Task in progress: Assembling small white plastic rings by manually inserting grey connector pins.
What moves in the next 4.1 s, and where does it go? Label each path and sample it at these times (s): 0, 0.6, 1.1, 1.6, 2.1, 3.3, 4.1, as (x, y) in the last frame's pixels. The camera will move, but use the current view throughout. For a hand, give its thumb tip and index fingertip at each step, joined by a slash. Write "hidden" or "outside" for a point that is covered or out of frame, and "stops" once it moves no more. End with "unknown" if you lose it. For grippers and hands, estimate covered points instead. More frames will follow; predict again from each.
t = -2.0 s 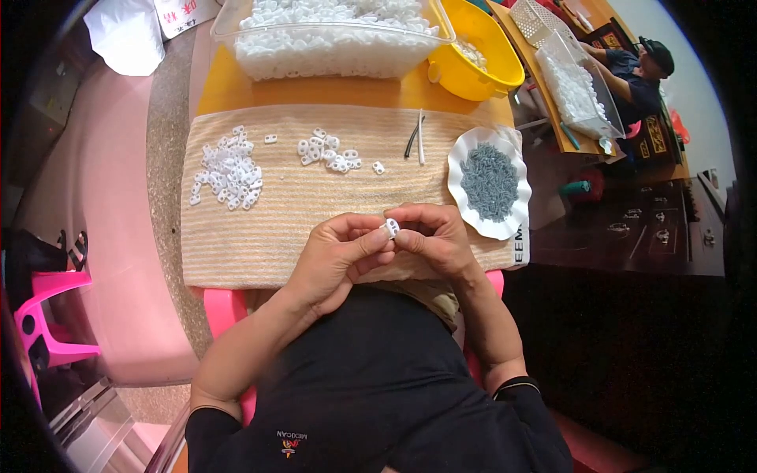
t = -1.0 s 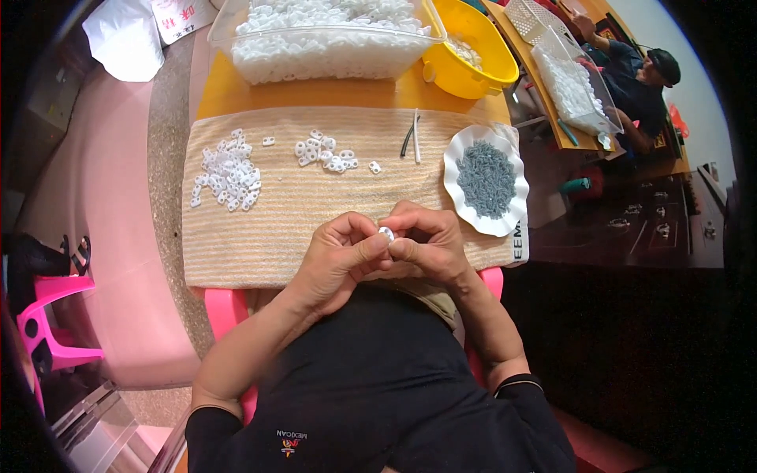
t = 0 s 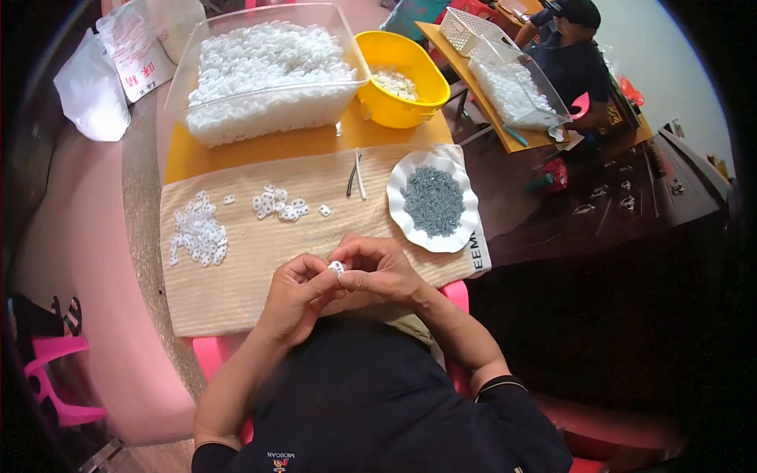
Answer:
white plastic ring assembly: (336, 268) (428, 144) hidden hidden hidden hidden hidden
small white plastic ring piece: (324, 210) (324, 210) (324, 210) (322, 230) (320, 251) (333, 264) (339, 269)
left hand: (332, 272)/(328, 273) (331, 267)/(332, 273) (334, 266)/(335, 270) (331, 263)/(334, 266) (313, 254)/(321, 257) (324, 263)/(325, 257) (332, 268)/(333, 261)
right hand: (342, 277)/(331, 263) (432, 147)/(431, 142) (375, 163)/(374, 154) (332, 214)/(334, 207) (329, 259)/(328, 250) (424, 230)/(423, 220) (424, 221)/(427, 218)

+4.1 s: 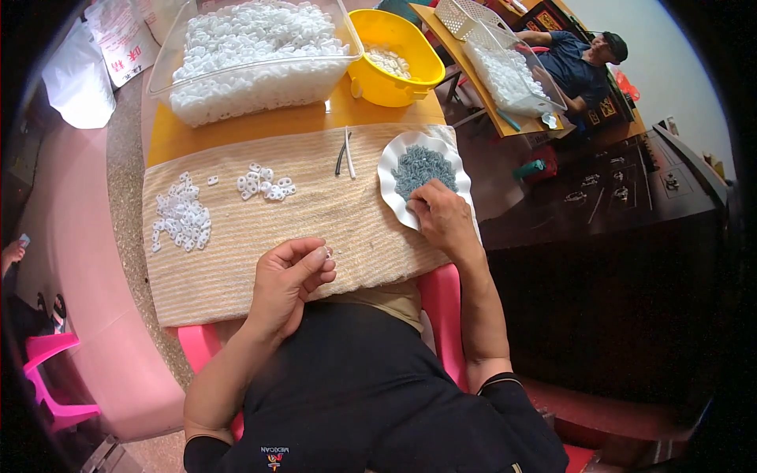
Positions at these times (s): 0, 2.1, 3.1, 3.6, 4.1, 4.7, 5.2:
left hand: (320, 251)/(321, 244) (318, 250)/(321, 243) (327, 256)/(331, 245) (329, 256)/(332, 248) (329, 257)/(333, 249) (331, 259)/(334, 250) (334, 262)/(336, 253)
right hand: (416, 202)/(418, 199) (384, 251)/(382, 246) (345, 253)/(343, 250) (346, 253)/(343, 250) (348, 254)/(347, 252) stops

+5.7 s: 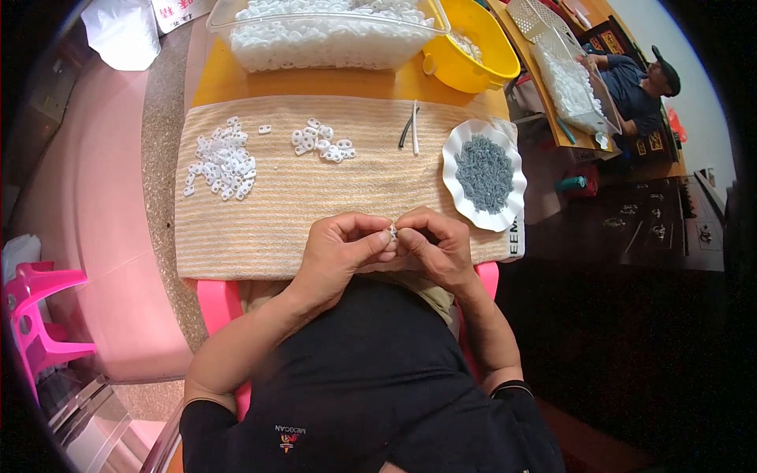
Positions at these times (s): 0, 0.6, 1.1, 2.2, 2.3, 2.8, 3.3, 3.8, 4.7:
small white plastic ring piece: (393, 232) (386, 232) (390, 226) (359, 195) (359, 197) (361, 200) (364, 200) (366, 203) (369, 205)
white oval plastic ring piece: (344, 143) (344, 143) (344, 143) (365, 184) (365, 188) (370, 199) (385, 191) (382, 193) (382, 198)
left hand: (385, 235)/(389, 227) (382, 234)/(383, 225) (380, 230)/(384, 219) (349, 203)/(351, 191) (350, 203)/(352, 191) (353, 206)/(355, 194) (353, 206)/(353, 195) (358, 208)/(359, 197) (361, 210)/(362, 199)
right hand: (403, 232)/(398, 228) (394, 231)/(396, 233) (405, 219)/(401, 221) (373, 186)/(368, 174) (373, 190)/(368, 177) (377, 207)/(368, 185) (388, 196)/(378, 186) (389, 195)/(380, 183) (388, 207)/(379, 190)

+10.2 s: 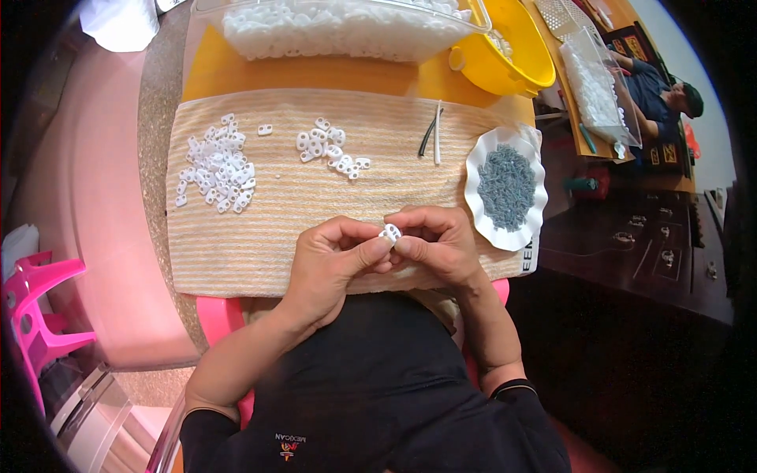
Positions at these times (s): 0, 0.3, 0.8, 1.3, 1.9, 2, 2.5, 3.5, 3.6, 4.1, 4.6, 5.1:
small white plastic ring piece: (387, 236) (390, 241) (397, 254) (388, 250) hidden hidden hidden hidden hidden hidden hidden hidden
white oval plastic ring piece: (393, 232) (396, 237) (400, 252) (389, 249) hidden hidden hidden hidden hidden hidden hidden hidden
small white plastic ring piece: (362, 162) (362, 162) (362, 162) (362, 162) (362, 162) (362, 162) (362, 162) (369, 221) (370, 224) (391, 242) (381, 232) (380, 235)
left hand: (382, 241)/(382, 232) (385, 246)/(379, 241) (392, 258)/(385, 255) (382, 252)/(373, 251) (383, 243)/(380, 248) (382, 242)/(379, 247) (366, 224)/(365, 223) (364, 223)/(361, 209) (367, 226)/(365, 211) (387, 247)/(389, 226) (380, 236)/(379, 221) (380, 238)/(376, 224)
right hand: (398, 243)/(387, 223) (399, 249)/(391, 229) (403, 266)/(396, 243) (394, 266)/(385, 244) (481, 198)/(487, 192) (538, 151)/(543, 147) (416, 176)/(412, 161) (378, 225)/(368, 215) (382, 227)/(371, 217) (444, 224)/(447, 217) (469, 231)/(474, 221) (433, 256)/(432, 249)

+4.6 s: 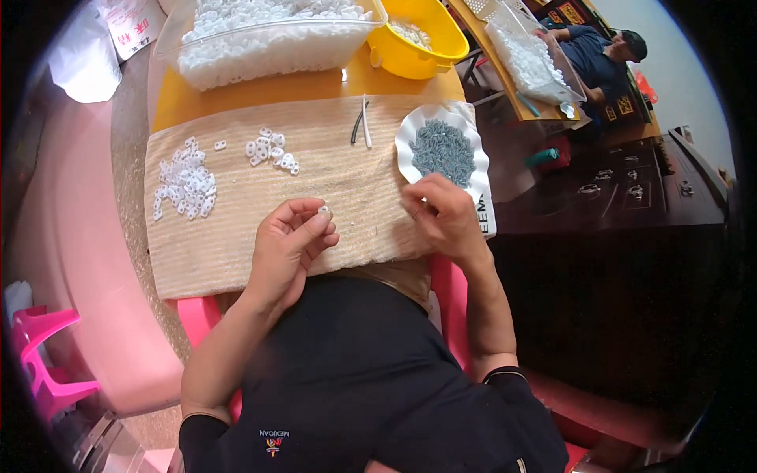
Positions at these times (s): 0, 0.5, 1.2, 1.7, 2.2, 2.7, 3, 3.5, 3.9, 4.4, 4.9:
small white plastic ring piece: (323, 210) (323, 213) (330, 215) (336, 218) stops
left hand: (324, 215)/(322, 204) (324, 217)/(320, 207) (327, 219)/(327, 208) (331, 223)/(335, 212) stops
right hand: (411, 200)/(412, 190) (384, 232)/(382, 226) (361, 229)/(364, 222) (350, 216)/(350, 213) (350, 217)/(349, 214) (353, 218)/(352, 215) (351, 219)/(351, 216) (350, 220)/(352, 220) (348, 221)/(349, 224) (353, 215)/(345, 220) (351, 218)/(344, 216)

